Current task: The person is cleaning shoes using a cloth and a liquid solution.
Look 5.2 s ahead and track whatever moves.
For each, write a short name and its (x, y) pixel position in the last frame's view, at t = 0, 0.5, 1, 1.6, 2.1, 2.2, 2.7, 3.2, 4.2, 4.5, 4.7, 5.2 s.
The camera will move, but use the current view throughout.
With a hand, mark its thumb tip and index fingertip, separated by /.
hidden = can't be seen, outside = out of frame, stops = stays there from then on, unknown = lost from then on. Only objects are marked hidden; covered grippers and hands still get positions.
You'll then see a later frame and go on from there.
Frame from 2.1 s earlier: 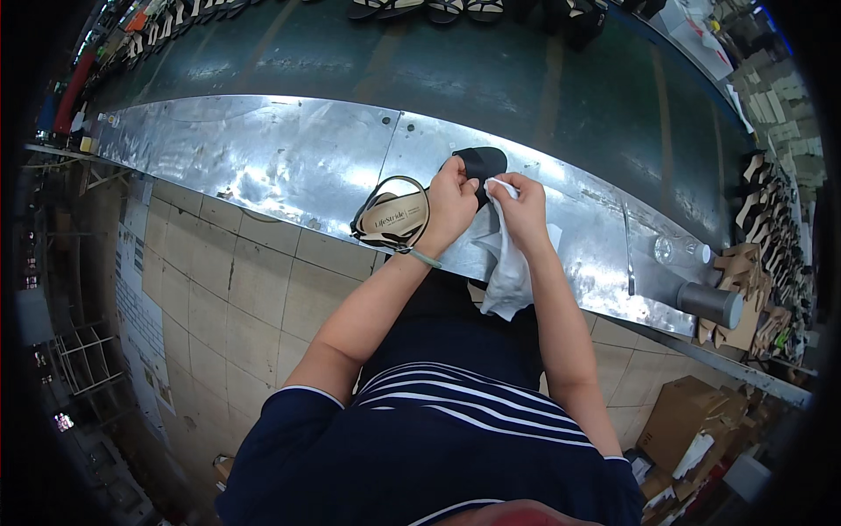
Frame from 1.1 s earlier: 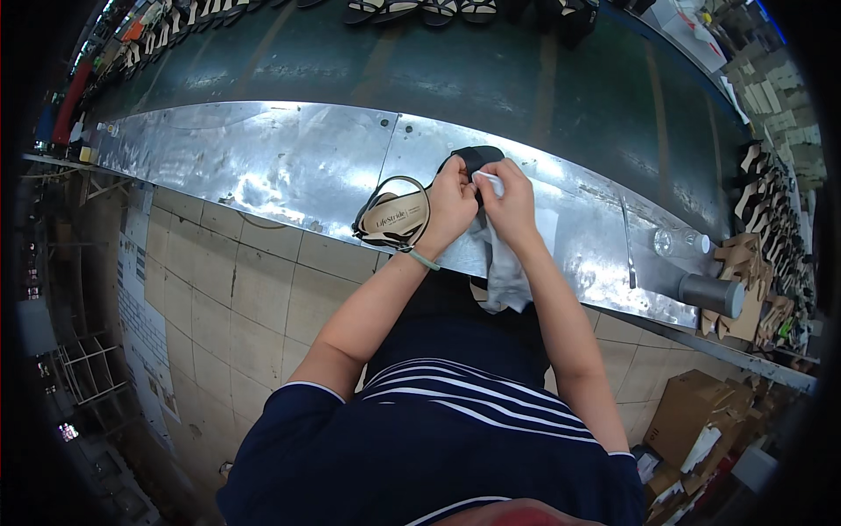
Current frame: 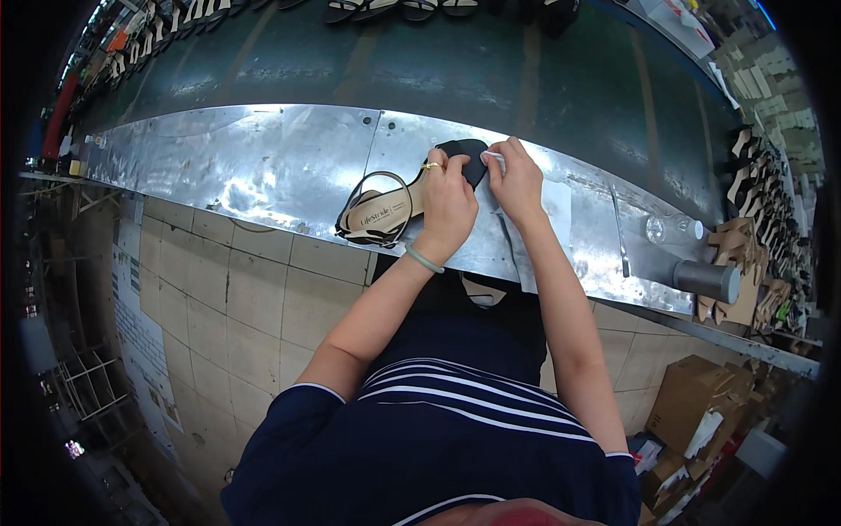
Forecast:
black ankle-strap heeled sandal: (407, 200) (405, 203) (409, 204) (411, 199) (435, 179) (450, 165) (538, 127) (487, 169) (486, 186) stops
white cleaning cloth: (536, 237) (540, 221) (527, 238) (545, 257) (545, 257) (544, 259) (547, 260) (532, 272) (509, 289) (503, 289) stops
left hand: (460, 179)/(463, 154) (453, 178)/(436, 128) (461, 185)/(444, 133) (374, 244)/(334, 210) (399, 217)/(386, 181) (414, 206)/(403, 166) (505, 157)/(500, 116) (461, 208)/(439, 165) (468, 226)/(444, 186) stops
right hand: (486, 161)/(490, 158) (473, 166)/(474, 163) (508, 145)/(513, 146) (535, 187)/(540, 189) (537, 191)/(542, 191) (538, 190)/(543, 192) (533, 195)/(539, 194) (511, 202)/(511, 198) (482, 206)/(481, 206) stops

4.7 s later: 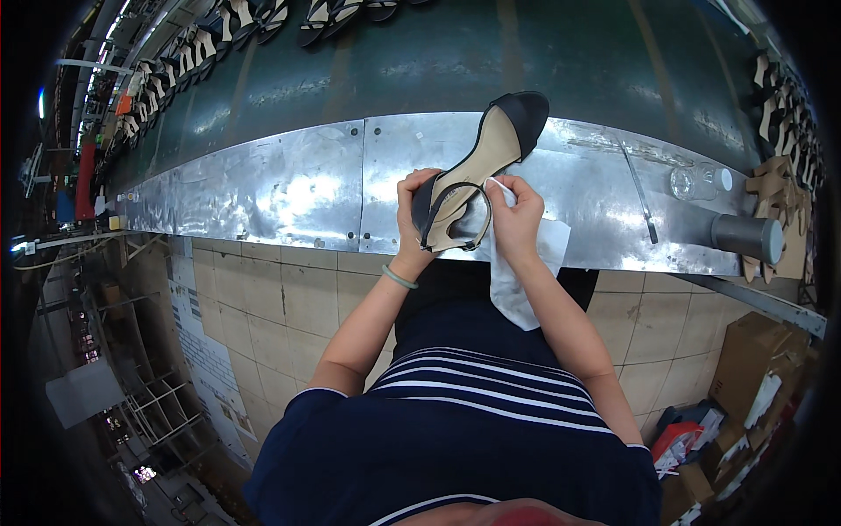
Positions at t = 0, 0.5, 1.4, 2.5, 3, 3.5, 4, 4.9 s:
white cleaning cloth: (515, 270) (513, 269) (497, 270) (495, 268) (489, 268) (491, 269) stops

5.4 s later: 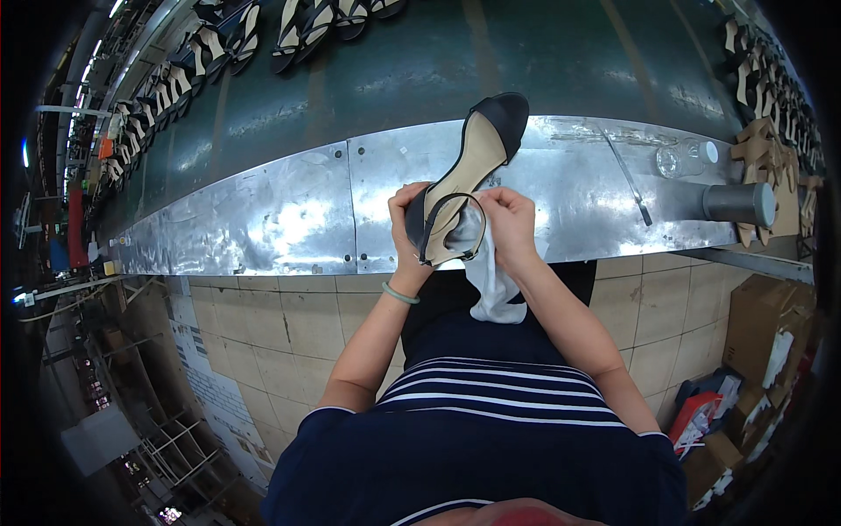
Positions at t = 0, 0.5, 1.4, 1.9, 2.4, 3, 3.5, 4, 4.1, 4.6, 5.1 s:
left hand: (463, 226)/(419, 192) (464, 229)/(419, 192) (456, 225)/(414, 195) (448, 219)/(405, 195) (451, 220)/(407, 195) (451, 213)/(412, 187) unknown

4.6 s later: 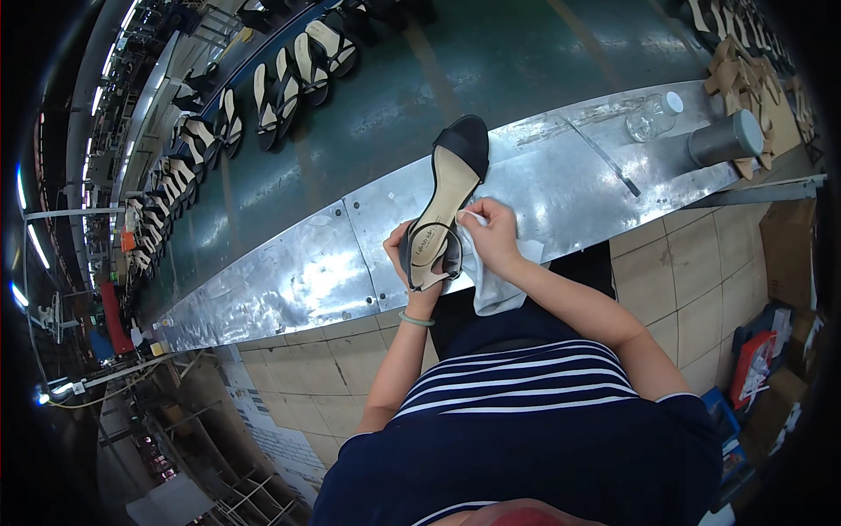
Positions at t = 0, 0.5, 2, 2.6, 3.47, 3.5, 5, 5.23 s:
black ankle-strap heeled sandal: (444, 204) (442, 207) (441, 206) (440, 208) (441, 206) (440, 205) outside outside
white cleaning cloth: (495, 279) (491, 278) (486, 284) (485, 286) (514, 251) (522, 249) (559, 222) (560, 221)
black ankle-strap heeled sandal: (385, 11) (385, 11) (385, 11) (385, 11) (385, 11) (385, 11) (385, 11) outside
left hand: (449, 246)/(407, 230) (448, 245)/(405, 233) (444, 245)/(404, 234) (446, 246)/(405, 234) (444, 248)/(405, 233) (443, 247)/(405, 233) outside outside
right hand: (457, 218)/(463, 220) (454, 222)/(458, 223) (452, 224)/(457, 225) (452, 226)/(456, 227) (507, 172)/(507, 177) (513, 166)/(514, 171) (548, 150)/(556, 156) (548, 149)/(555, 155)

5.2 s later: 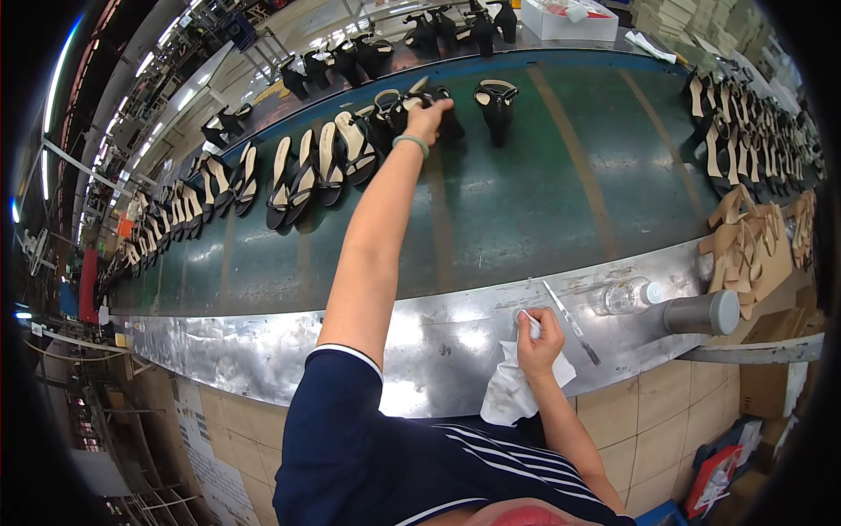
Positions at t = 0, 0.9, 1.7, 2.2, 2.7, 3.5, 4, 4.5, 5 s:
white cleaning cloth: (516, 381) (466, 398) (452, 408) (451, 399) (440, 417) (439, 408) (433, 409) (445, 411) (449, 410)
black ankle-strap heeled sandal: (413, 110) (396, 264) (399, 300) (410, 308) (421, 312) (414, 317) (403, 327) (399, 329) (396, 331)
left hand: (444, 99)/(432, 101) (370, 308)/(391, 282) (371, 347)/(393, 316) (387, 350)/(404, 326) (393, 352)/(410, 330) (389, 367)/(408, 336) (380, 371)/(396, 342) unknown
right hand: (522, 314)/(527, 320) (440, 323)/(447, 321) (438, 338)/(444, 338) (441, 330)/(446, 330) (437, 350)/(439, 347) (448, 355)/(453, 353) (432, 356)/(435, 351) (433, 348)/(439, 344) (436, 344)/(441, 341)

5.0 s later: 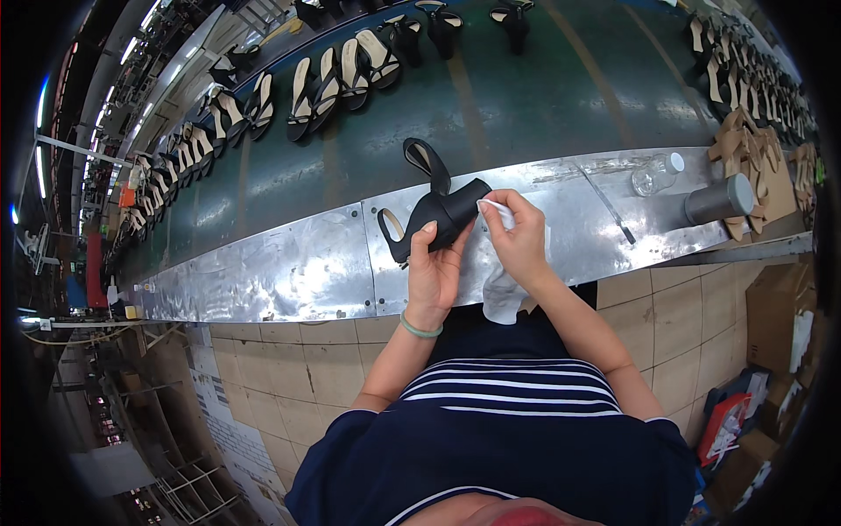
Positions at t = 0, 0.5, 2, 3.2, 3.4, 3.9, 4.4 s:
white cleaning cloth: (502, 276) (500, 276) (499, 273) (512, 273) (516, 275) (539, 269) (533, 282)
black ankle-strap heeled sandal: (438, 206) (439, 206) (444, 204) (462, 185) (474, 190) (503, 214) (505, 224)
left hand: (429, 222)/(445, 205) (430, 220)/(447, 203) (436, 219)/(451, 204) (464, 262)/(447, 248) (471, 273)/(454, 257) (485, 287)/(475, 271) (485, 289)/(484, 269)
right hand: (487, 201)/(490, 200) (488, 199)/(491, 197) (493, 200)/(496, 199) (496, 219)/(502, 217) (487, 212)/(493, 207) (523, 200)/(529, 198) (489, 224)/(494, 219)

